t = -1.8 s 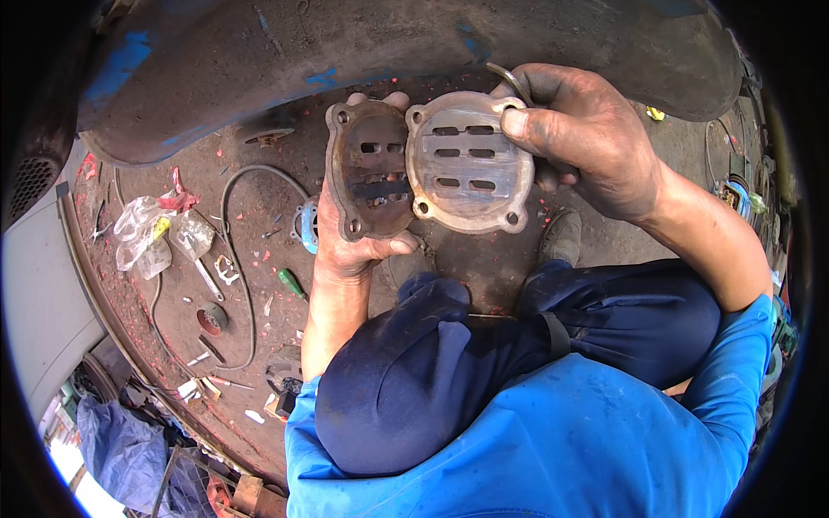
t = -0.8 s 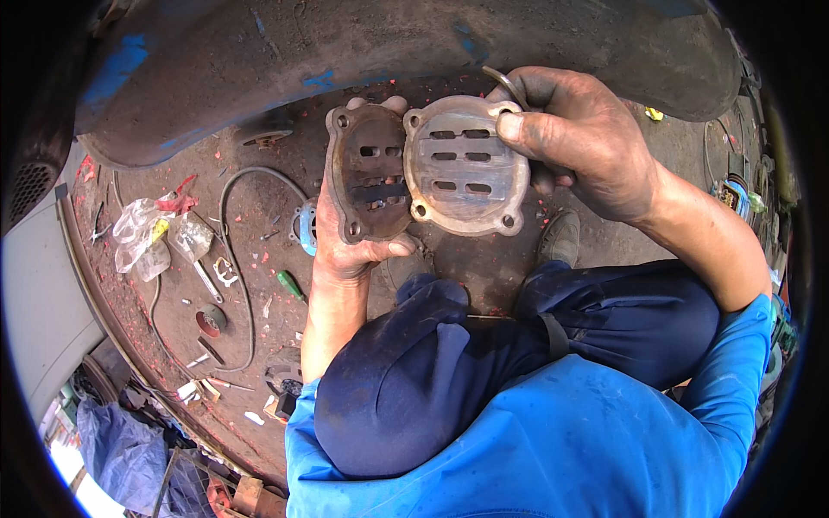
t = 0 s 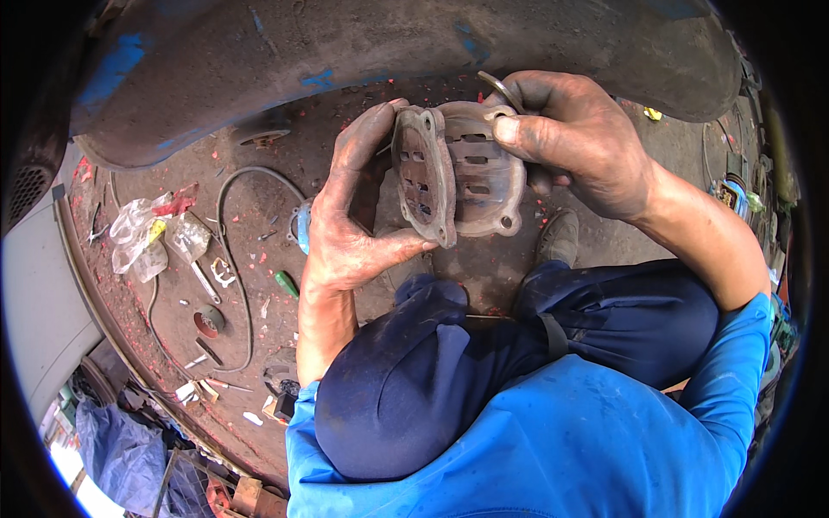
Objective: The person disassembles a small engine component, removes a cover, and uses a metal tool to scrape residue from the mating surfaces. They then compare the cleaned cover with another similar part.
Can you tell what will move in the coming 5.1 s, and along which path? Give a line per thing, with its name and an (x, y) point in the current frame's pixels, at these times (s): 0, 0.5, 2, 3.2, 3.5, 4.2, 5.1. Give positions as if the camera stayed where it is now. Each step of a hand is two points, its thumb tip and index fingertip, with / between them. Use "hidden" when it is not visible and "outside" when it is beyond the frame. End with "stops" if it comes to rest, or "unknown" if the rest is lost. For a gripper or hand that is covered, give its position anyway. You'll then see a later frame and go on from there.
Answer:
slotted metal valve plate with dark reed strip: (424, 176) (456, 171) (441, 129) (527, 102) (455, 100) (504, 97) (514, 131)
slotted metal valve plate: (478, 170) (513, 182) (451, 130) (568, 95) (618, 64) (688, 100) (675, 108)
L-shaped metal hex key: (501, 88) (496, 93) (478, 95) (496, 237) stops
left hand: (446, 251)/(388, 111) (463, 223)/(436, 116) (466, 189)/(437, 124) (506, 204)/outside (546, 349)/outside (577, 394)/outside (564, 409)/outside
right hand: (500, 129)/(492, 145) (496, 130)/(492, 146) (466, 119)/(455, 101) (624, 154)/(463, 5) (727, 99)/(545, 8) (779, 158)/outside (770, 162)/outside

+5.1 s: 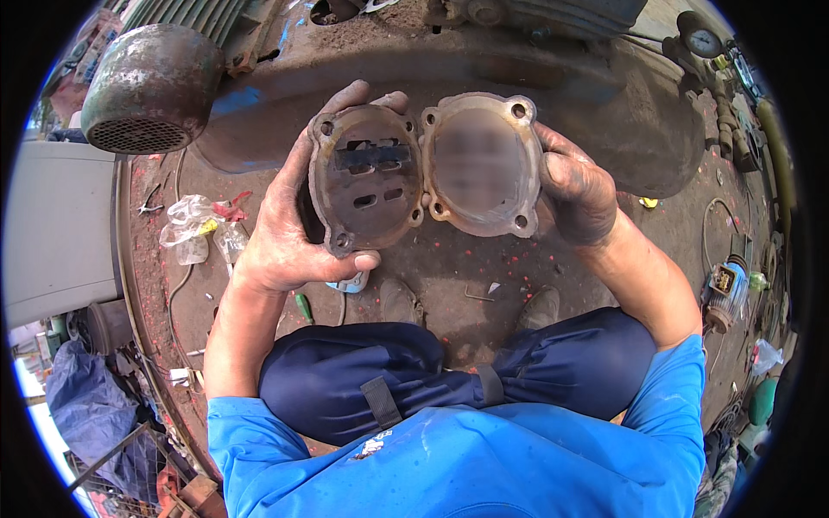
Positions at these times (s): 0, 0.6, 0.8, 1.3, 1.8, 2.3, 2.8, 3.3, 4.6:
slotted metal valve plate with dark reed strip: (367, 179) (364, 181) (363, 183) (359, 188) (359, 194) (363, 194) (361, 194) stops
slotted metal valve plate: (481, 164) (479, 167) (478, 169) (476, 173) (470, 179) (453, 183) stops
left hand: (386, 272)/(357, 85) (384, 276)/(355, 85) (383, 279)/(353, 85) (383, 287)/(346, 88) (382, 290)/(349, 91) (390, 282)/(364, 102) unknown
right hand: (555, 169)/(464, 114) (557, 176)/(463, 117) (555, 179)/(462, 116) (554, 181)/(457, 119) (555, 189)/(453, 128) (526, 191)/(442, 125) (524, 190)/(440, 127) stops

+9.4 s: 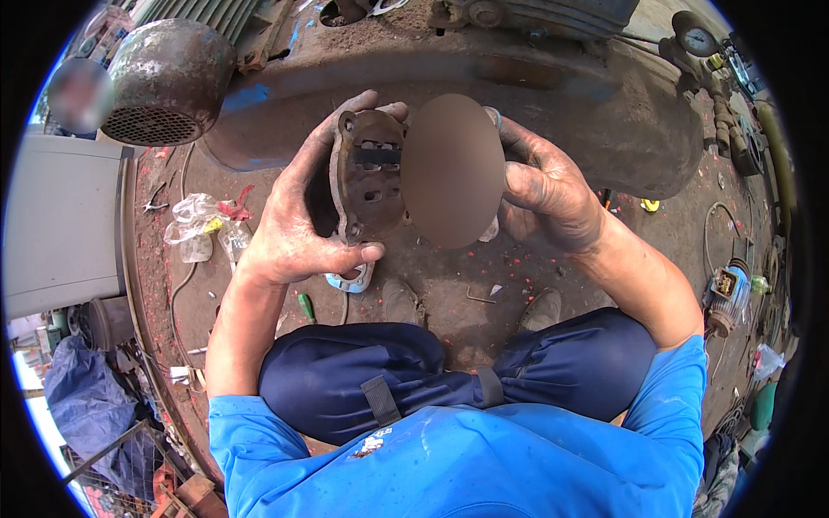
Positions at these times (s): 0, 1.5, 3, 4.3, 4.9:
slotted metal valve plate with dark reed strip: (369, 176) (447, 181) (344, 229) (369, 229) (384, 234)
slotted metal valve plate: (453, 172) (469, 176) (347, 228) (371, 228) (394, 235)
left hand: (389, 259)/(367, 95) (453, 249)/(440, 118) (309, 265)/(356, 180) (337, 270)/(373, 177) (372, 278)/(390, 190)
right hand: (514, 175)/(444, 120) (517, 167)/(433, 146) (395, 214)/(399, 211) (399, 239)/(403, 200) (387, 238)/(410, 205)

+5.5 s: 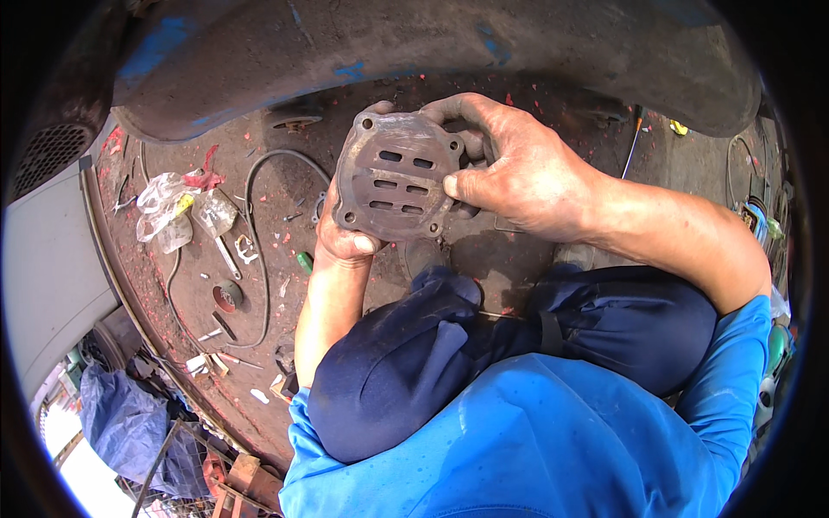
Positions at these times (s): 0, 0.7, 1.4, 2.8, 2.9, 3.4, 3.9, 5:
slotted metal valve plate with dark reed strip: (395, 177) (380, 169) (393, 166) (364, 171) (339, 177) (340, 181) (335, 185) (344, 181)
slotted metal valve plate: (399, 176) (381, 166) (401, 164) (462, 146) (465, 141) (474, 146) (474, 145) (467, 148)
left hand: (371, 241)/(376, 103) (350, 245)/(360, 94) (413, 239)/(368, 92) (398, 257)/(322, 90) (334, 256)/(311, 96) (328, 261)/(307, 100) (323, 265)/(307, 103) (332, 259)/(315, 99)
right hand: (452, 182)/(430, 137) (445, 176)/(429, 133) (437, 169)/(438, 121) (520, 123)/(429, 102) (529, 125)/(432, 91) (546, 122)/(434, 98) (530, 119)/(439, 114) (540, 114)/(472, 127)

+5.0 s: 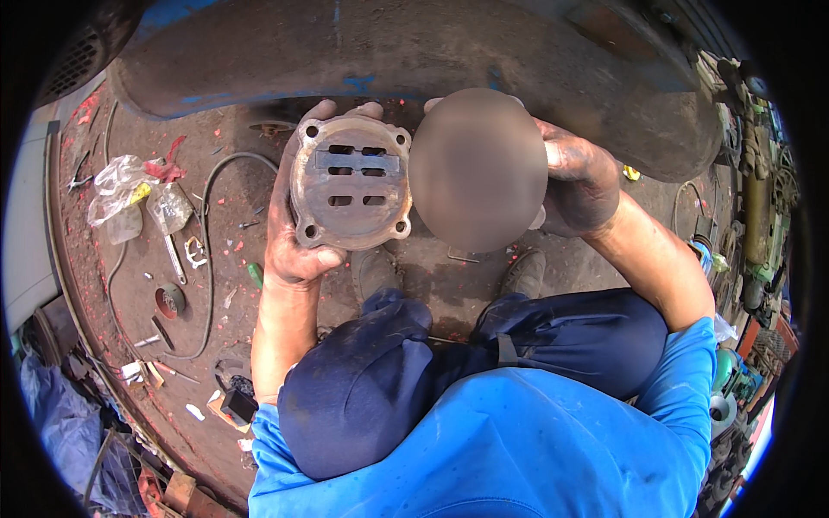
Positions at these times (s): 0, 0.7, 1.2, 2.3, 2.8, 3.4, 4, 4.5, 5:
slotted metal valve plate with dark reed strip: (352, 183) (358, 181) (438, 174) (463, 189) (396, 183) (399, 187) (473, 176) (484, 169) (490, 158)
slotted metal valve plate: (478, 170) (464, 173) (460, 177) (456, 189) (395, 187) (400, 191) (462, 176) (476, 169) (378, 173)
left hand: (338, 257)/(330, 99) (354, 258)/(336, 101) (447, 234)/(435, 118) (451, 243)/(464, 131) (402, 261)/(377, 103) (399, 270)/(370, 102) (472, 236)/(446, 91) (472, 232)/(461, 99) (410, 258)/(356, 91)
right hand: (549, 151)/(481, 152) (539, 177)/(430, 122) (466, 186)/(426, 128) (475, 181)/(481, 176) (478, 162)/(462, 154) (471, 197)/(451, 182) (499, 190)/(442, 151) (546, 172)/(454, 145) (562, 163)/(465, 136)

